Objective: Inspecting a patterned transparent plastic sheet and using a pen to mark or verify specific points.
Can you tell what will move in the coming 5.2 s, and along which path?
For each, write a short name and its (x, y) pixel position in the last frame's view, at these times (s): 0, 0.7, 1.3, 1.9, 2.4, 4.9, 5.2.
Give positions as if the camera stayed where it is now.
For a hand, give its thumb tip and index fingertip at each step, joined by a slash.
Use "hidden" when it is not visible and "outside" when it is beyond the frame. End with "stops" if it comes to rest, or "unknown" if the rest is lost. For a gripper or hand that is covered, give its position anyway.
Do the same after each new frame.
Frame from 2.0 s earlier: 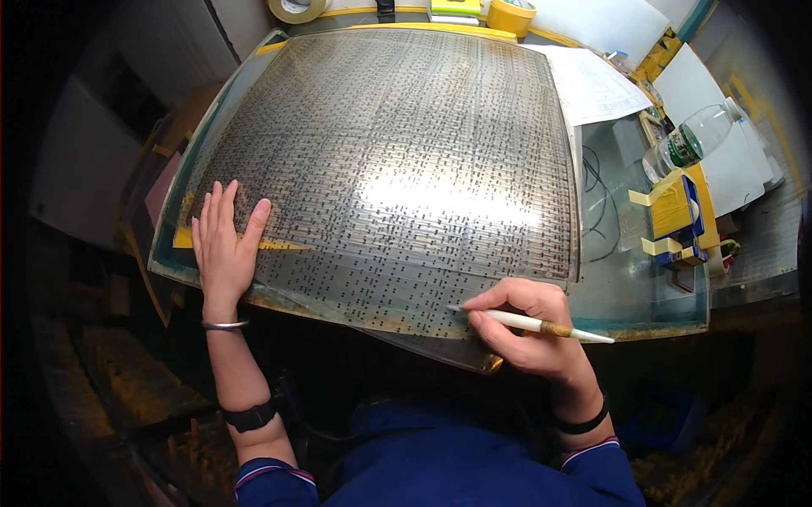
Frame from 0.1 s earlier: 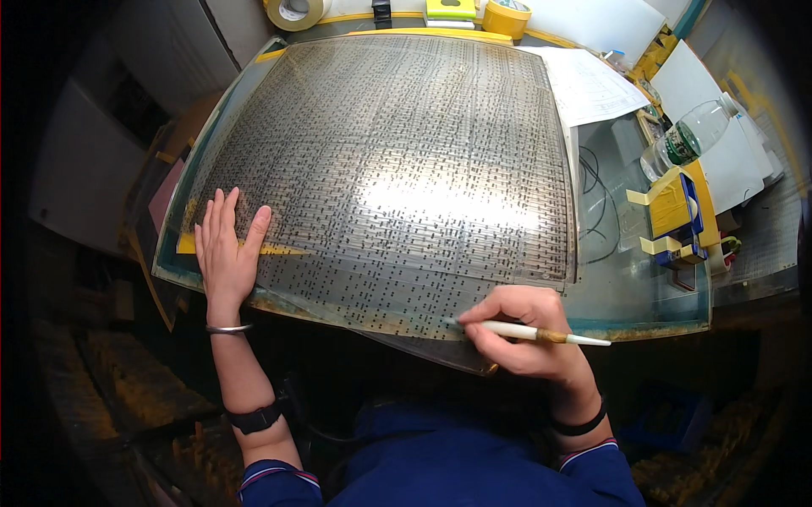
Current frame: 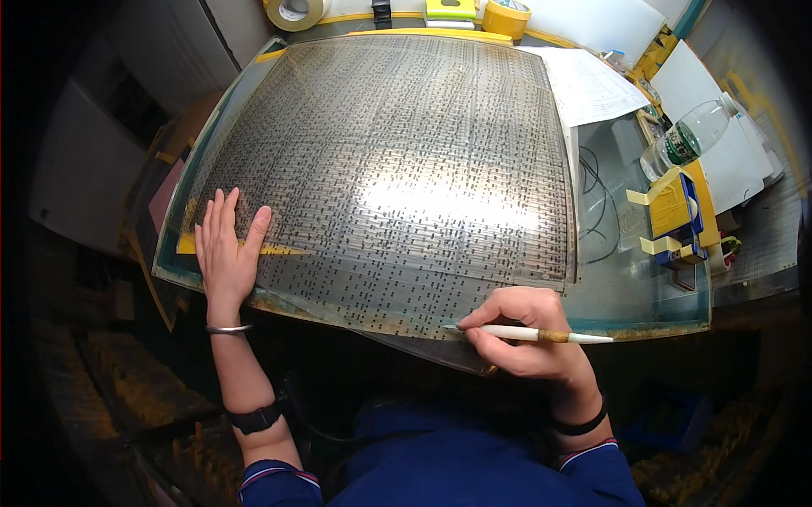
right hand: (473, 330)/(470, 321) (476, 331)/(475, 325) (477, 342)/(475, 335) (473, 338)/(471, 329) (481, 350)/(480, 347) (472, 345)/(471, 331) (473, 344)/(472, 331)

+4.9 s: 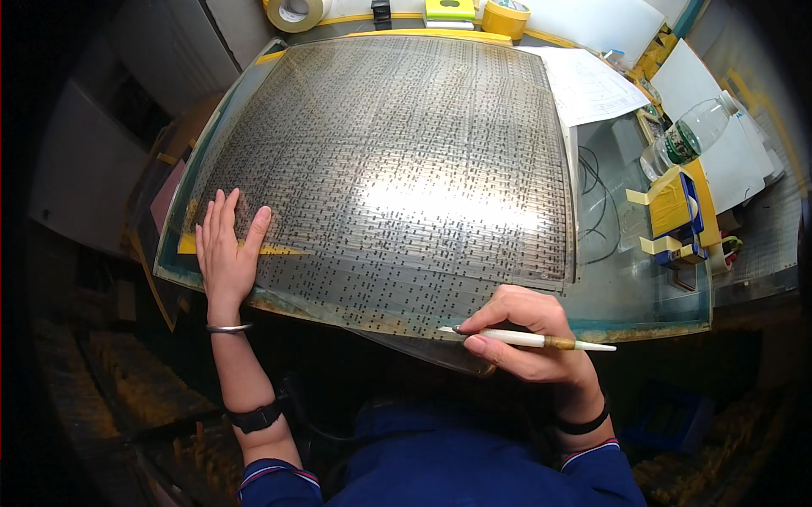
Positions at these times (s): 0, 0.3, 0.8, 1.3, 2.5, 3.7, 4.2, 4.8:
white pen-shaped craft knife: (529, 340) (525, 345) (507, 347) (518, 352) (522, 319) (531, 325) stops
right hand: (470, 345)/(470, 330) (471, 343)/(470, 331) (455, 349)/(453, 337) (463, 361)/(464, 353) (467, 309)/(470, 298) (472, 316)/(477, 314) stops

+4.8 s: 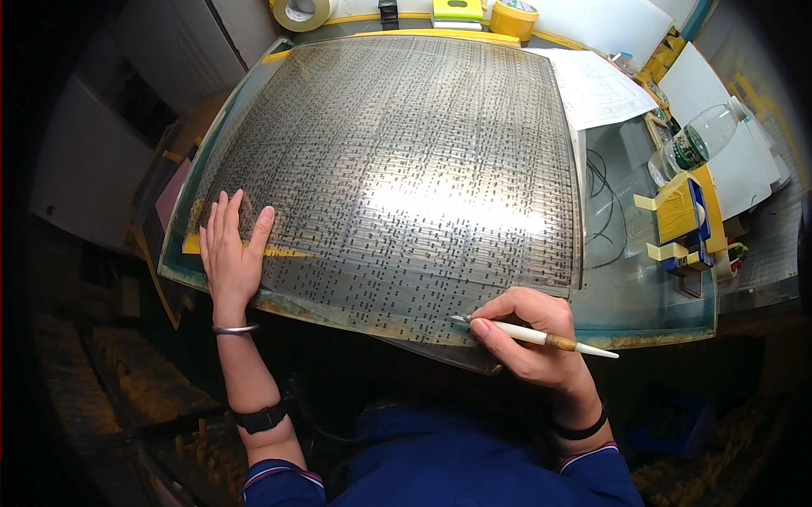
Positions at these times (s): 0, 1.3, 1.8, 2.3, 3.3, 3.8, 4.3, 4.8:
white pen-shaped craft knife: (534, 336) (534, 334) (535, 334) (535, 333) (507, 339) (541, 352) (552, 351) (616, 317)
patterned transparent plastic sheet: (383, 191) (383, 191) (383, 191) (383, 191) (382, 183) (390, 195) (393, 203) (401, 199)
right hand: (477, 325)/(481, 320) (479, 323)/(484, 320) (480, 324)/(484, 321) (480, 323)/(484, 321) (477, 319)/(485, 305) (489, 340)/(502, 331) (497, 345)/(507, 334) (587, 275)/(584, 267)

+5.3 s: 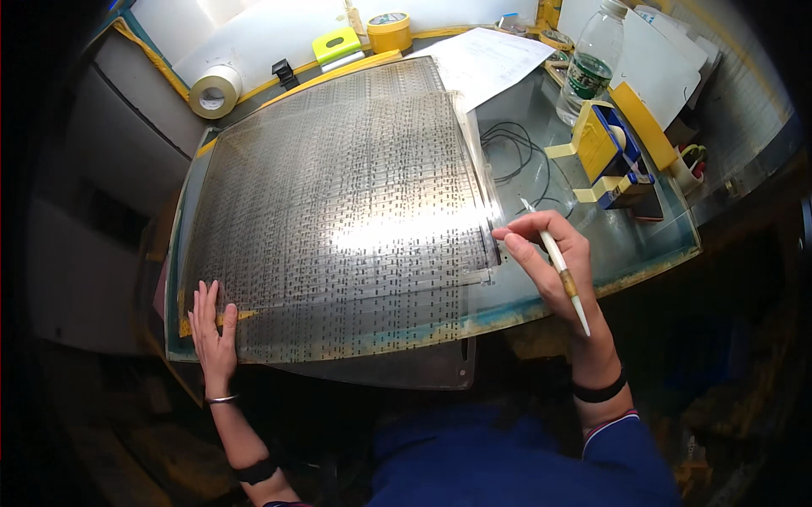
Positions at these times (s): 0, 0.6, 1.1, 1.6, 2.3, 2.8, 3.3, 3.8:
white pen-shaped craft knife: (560, 264) (526, 276) (547, 271) (518, 312) (539, 292) (543, 291) stops
right hand: (509, 238)/(508, 230) (488, 283)/(490, 238) (504, 249)/(510, 226) (475, 302)/(466, 279) (490, 288)/(489, 275) (492, 289)/(494, 285) (491, 282)/(492, 278) (492, 280)/(494, 278)

